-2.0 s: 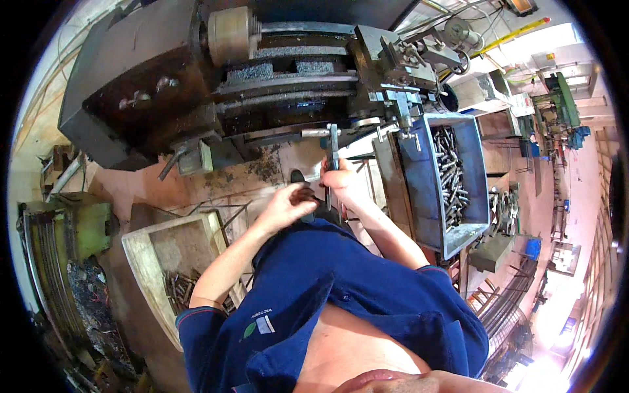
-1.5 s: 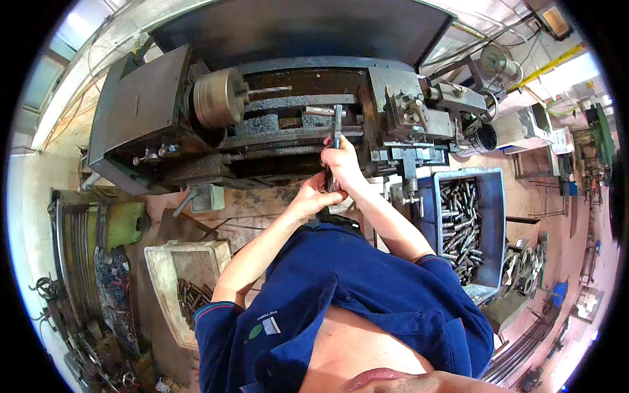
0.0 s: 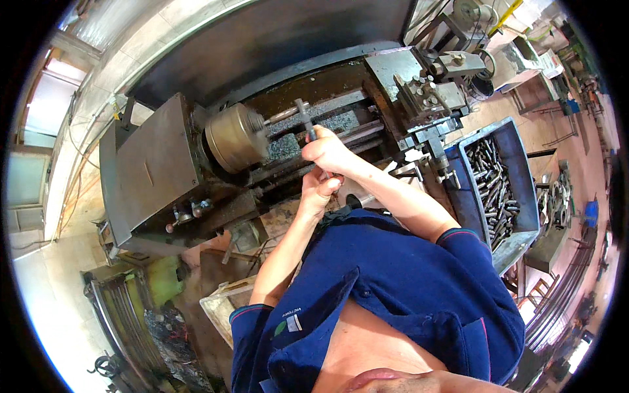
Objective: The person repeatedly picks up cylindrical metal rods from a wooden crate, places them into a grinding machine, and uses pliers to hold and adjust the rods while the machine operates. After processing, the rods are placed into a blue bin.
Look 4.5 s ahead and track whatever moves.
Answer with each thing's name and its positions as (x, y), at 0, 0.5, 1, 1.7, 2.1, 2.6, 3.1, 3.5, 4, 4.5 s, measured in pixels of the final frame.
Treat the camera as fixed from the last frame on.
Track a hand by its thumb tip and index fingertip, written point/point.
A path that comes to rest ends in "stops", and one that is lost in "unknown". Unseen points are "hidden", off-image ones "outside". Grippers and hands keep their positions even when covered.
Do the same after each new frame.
red-handled pliers: (311, 133) (305, 137) (317, 132) (304, 135) (305, 134) (316, 131) (316, 129) (304, 134) (346, 126) (406, 148)
cylindrical metal rod: (290, 112) (284, 115) (294, 113) (281, 115) (282, 115) (292, 110) (294, 108) (283, 114) (328, 102) (431, 136)
left hand: (339, 178)/(336, 171) (340, 183)/(335, 172) (345, 181)/(341, 169) (339, 176)/(336, 171) (341, 176)/(336, 170) (345, 175)/(341, 170) (348, 175)/(343, 167) (339, 180)/(333, 168) (369, 180)/(356, 160) (386, 187)/(369, 144)
right hand: (309, 150)/(311, 143) (306, 153)/(308, 146) (311, 150)/(315, 145) (303, 149)/(305, 146) (302, 147)/(304, 144) (310, 145)/(310, 142) (314, 144)/(315, 141) (303, 150)/(305, 146) (341, 143)/(341, 138) (396, 162)/(391, 137)

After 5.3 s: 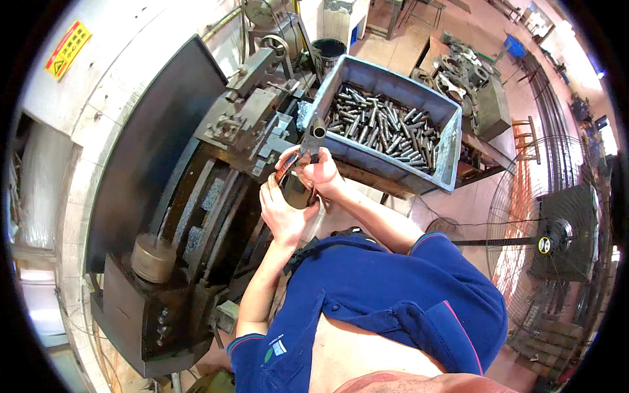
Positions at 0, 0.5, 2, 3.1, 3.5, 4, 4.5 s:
red-handled pliers: (304, 157) (326, 156) (290, 243) (268, 306) (274, 337) (278, 313) (282, 285)
cylindrical metal rod: (318, 129) (337, 130) hidden hidden hidden hidden hidden
cylindrical metal rod: hidden hidden hidden (312, 388) (250, 363) (257, 327) (259, 285)
left hand: (317, 202)/(276, 174) (338, 197)/(304, 170) (321, 382)/(320, 386) (310, 392)/(314, 392) (251, 378)/(252, 371) (250, 337)/(256, 331) (260, 310)/(262, 303)
right hand: (302, 172)/(285, 159) (327, 166)/(316, 159) (287, 235)/(278, 247) (269, 308)/(265, 310) (291, 339)/(286, 338) (293, 324)/(290, 315) (294, 298)/(289, 294)

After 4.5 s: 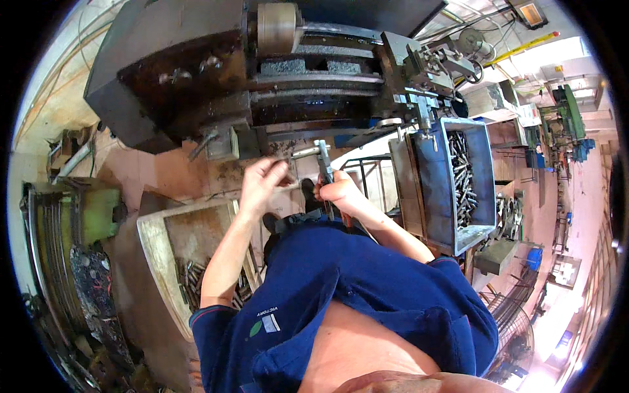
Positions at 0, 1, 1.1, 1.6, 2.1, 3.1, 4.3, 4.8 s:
red-handled pliers: (327, 172) (360, 62) (355, 60) (345, 62) (330, 57) (334, 59) (339, 55) (349, 59)
cylindrical metal rod: (310, 151) (351, 40) (344, 39) (336, 40) (320, 37) (325, 38) (330, 34) (340, 38)
left hand: (287, 168)/(290, 166) (375, 104)/(366, 97) (370, 101)/(362, 96) (357, 105)/(351, 98) (350, 103)/(344, 96) (348, 104)/(344, 98) (352, 98)/(347, 99) (363, 101)/(357, 97)
right hand: (323, 192)/(319, 185) (350, 71)/(353, 69) (344, 70)/(348, 69) (334, 69)/(337, 69) (323, 69)/(327, 69) (320, 69)/(324, 71) (328, 64)/(331, 67) (338, 70)/(341, 70)

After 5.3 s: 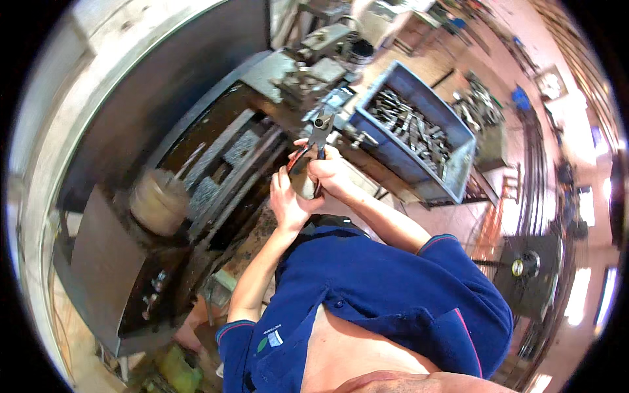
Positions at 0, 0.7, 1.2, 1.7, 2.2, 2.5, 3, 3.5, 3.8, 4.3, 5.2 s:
red-handled pliers: (313, 145) (393, 144) (370, 174) (308, 248) (311, 260) (313, 252) (293, 289) (303, 278) (312, 268) (324, 252) (254, 145)
cylindrical metal rod: hidden hidden hidden hidden hidden hidden (261, 347) (278, 292) (286, 275) (300, 247) (227, 133)
left hand: (322, 196)/(293, 166) (370, 191)/(356, 169) (314, 255)/(293, 250) (301, 374)/(295, 377) (299, 365)/(293, 365) (298, 366)/(296, 365) (270, 358)/(274, 352) (281, 302)/(283, 297) (287, 287)/(289, 284) (280, 266)/(281, 259) (300, 179)/(281, 163)
right hand: (311, 166)/(298, 145) (397, 140)/(386, 136) (385, 163)/(354, 168) (306, 239)/(289, 247) (307, 255)/(294, 263) (310, 246)/(298, 256) (313, 293)/(298, 296) (324, 291)/(313, 282) (328, 282)/(323, 273) (331, 268)/(325, 263) (254, 162)/(253, 156)

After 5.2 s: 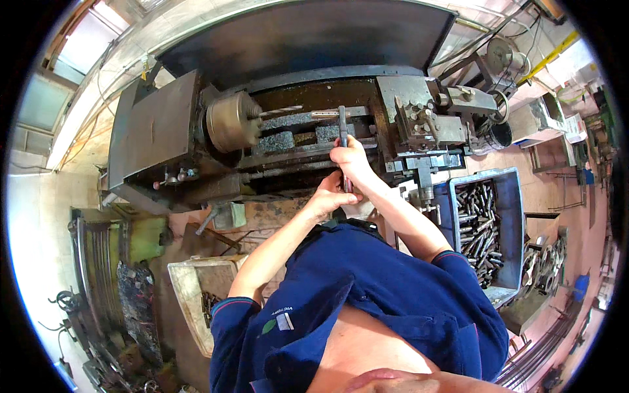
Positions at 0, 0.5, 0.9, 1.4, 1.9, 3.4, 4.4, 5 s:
red-handled pliers: (344, 140) (341, 131) (323, 133) (302, 134) (305, 135) (303, 132) (297, 135) (310, 132)
cylindrical metal rod: (330, 113) (326, 106) (307, 108) (288, 111) (290, 112) (283, 109) (287, 110) (295, 108)
left hand: (357, 197)/(355, 171) (353, 188)/(354, 166) (336, 187)/(341, 173) (317, 189)/(322, 176) (321, 191)/(327, 174) (320, 188)/(324, 176) (315, 189)/(320, 171) (322, 190)/(326, 168)
right hand: (334, 153)/(336, 147) (331, 146)/(336, 140) (314, 147)/(319, 143) (294, 149)/(299, 141) (300, 152)/(305, 144) (295, 146)/(299, 143) (292, 149)/(296, 145) (301, 148)/(304, 141)

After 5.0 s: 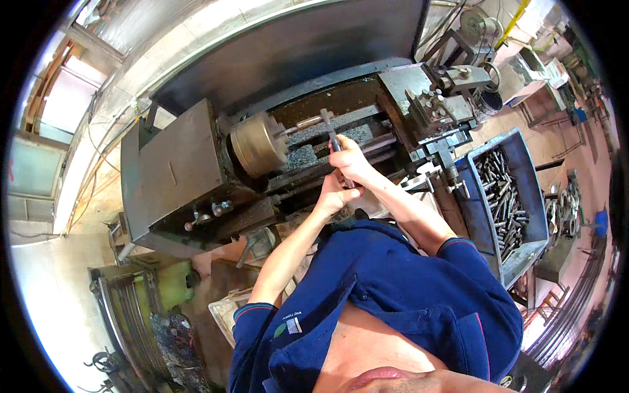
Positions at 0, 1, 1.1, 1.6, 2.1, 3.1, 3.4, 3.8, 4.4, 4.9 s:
red-handled pliers: (334, 140) (398, 158) (412, 168) (445, 198) (478, 195) (351, 252) (348, 253) (357, 253) (316, 285) (340, 272)
cylindrical metal rod: (314, 120) (405, 137) (423, 151) (465, 182) hidden hidden hidden hidden hidden hidden
cylindrical metal rod: hidden hidden hidden hidden hidden hidden hidden (258, 327) (263, 293) (313, 267)
left hand: (359, 193)/(356, 171) (390, 205)/(377, 167) (398, 213)/(387, 174) (416, 238)/(413, 199) (383, 252)/(372, 236) (264, 337)/(259, 338) (270, 329)/(259, 333) (267, 329)/(259, 332) (263, 306)/(259, 302) (310, 278)/(308, 271)
right hand: (330, 157)/(331, 150) (388, 174)/(385, 153) (399, 182)/(399, 160) (437, 208)/(434, 196) (492, 191)/(472, 181) (356, 248)/(340, 243) (353, 248)/(338, 246) (357, 245)/(345, 249) (333, 299)/(319, 292) (345, 293)/(347, 283)

